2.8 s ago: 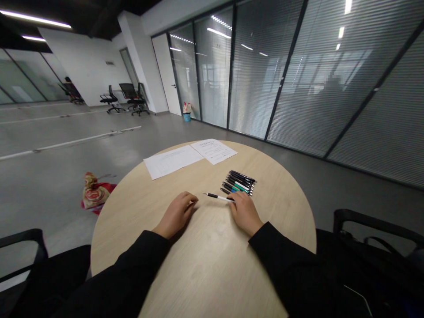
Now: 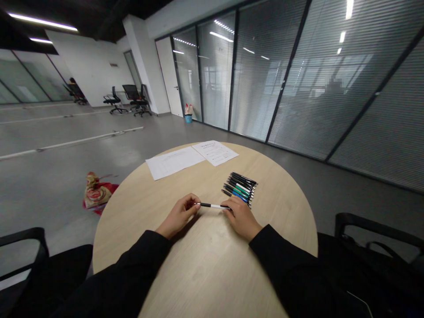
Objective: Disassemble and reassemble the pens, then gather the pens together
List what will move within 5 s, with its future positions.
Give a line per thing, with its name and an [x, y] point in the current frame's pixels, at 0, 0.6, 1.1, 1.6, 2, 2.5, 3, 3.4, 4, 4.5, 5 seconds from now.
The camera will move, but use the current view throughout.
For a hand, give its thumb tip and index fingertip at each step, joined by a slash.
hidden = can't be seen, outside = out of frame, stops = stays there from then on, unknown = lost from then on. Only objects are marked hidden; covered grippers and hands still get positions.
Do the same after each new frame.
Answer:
white pen with black grip: [213, 206] [212, 206] [213, 205] [212, 206] [212, 205] [211, 205] [211, 205] [209, 205] [199, 211] [205, 212] [203, 213]
left hand: [202, 205]/[199, 206] [198, 198]/[192, 214] [203, 206]/[198, 206] [200, 201]/[193, 214] [202, 205]/[198, 206] [200, 201]/[193, 216] [199, 201]/[194, 209] [198, 201]/[194, 205] [194, 191]/[193, 197] [206, 198]/[207, 198] [203, 197]/[202, 198]
right hand: [223, 209]/[220, 208] [223, 209]/[220, 209] [225, 208]/[221, 207] [224, 208]/[220, 207] [224, 208]/[220, 207] [224, 207]/[220, 208] [222, 210]/[218, 208] [220, 210]/[215, 208] [204, 232]/[199, 230] [201, 235]/[203, 230] [205, 235]/[199, 227]

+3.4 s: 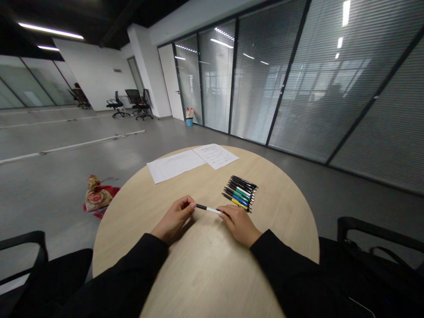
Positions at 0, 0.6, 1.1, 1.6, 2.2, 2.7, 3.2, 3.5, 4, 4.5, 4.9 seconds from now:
white pen with black grip: [209, 209] [200, 215] [206, 216] [204, 216] [204, 217] [203, 216] [205, 212] [210, 212] [219, 213] [232, 206] [234, 205]
left hand: [198, 204]/[194, 209] [195, 195]/[194, 200] [207, 202]/[208, 202] [203, 201]/[203, 202] [203, 202]/[203, 202] [203, 202]/[203, 204] [199, 201]/[199, 201] [201, 202]/[201, 204] [201, 210]/[201, 207] [201, 210]/[201, 207] [201, 213]/[203, 211]
right hand: [220, 214]/[215, 212] [205, 236]/[199, 234] [202, 239]/[204, 234] [206, 239]/[200, 231] [205, 239]/[201, 234] [205, 240]/[200, 233] [212, 225]/[207, 211] [218, 219]/[215, 220] [228, 217]/[227, 219] [239, 211]/[239, 211] [243, 209]/[243, 210]

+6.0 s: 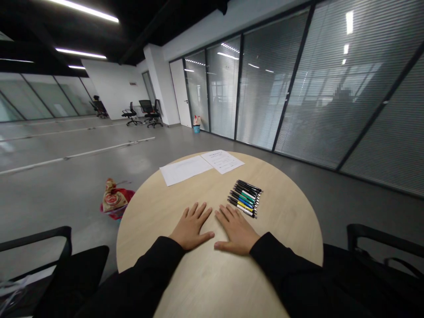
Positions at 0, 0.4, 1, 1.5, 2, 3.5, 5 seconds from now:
bunch of assorted pens: [245, 196] [245, 196] [245, 196] [245, 196] [245, 196] [241, 194] [217, 200]
left hand: [214, 235]/[212, 209] [215, 234]/[213, 209] [215, 233]/[213, 209] [216, 234]/[216, 209] [217, 234]/[216, 207] [215, 233]/[214, 210] [228, 200]/[226, 198]

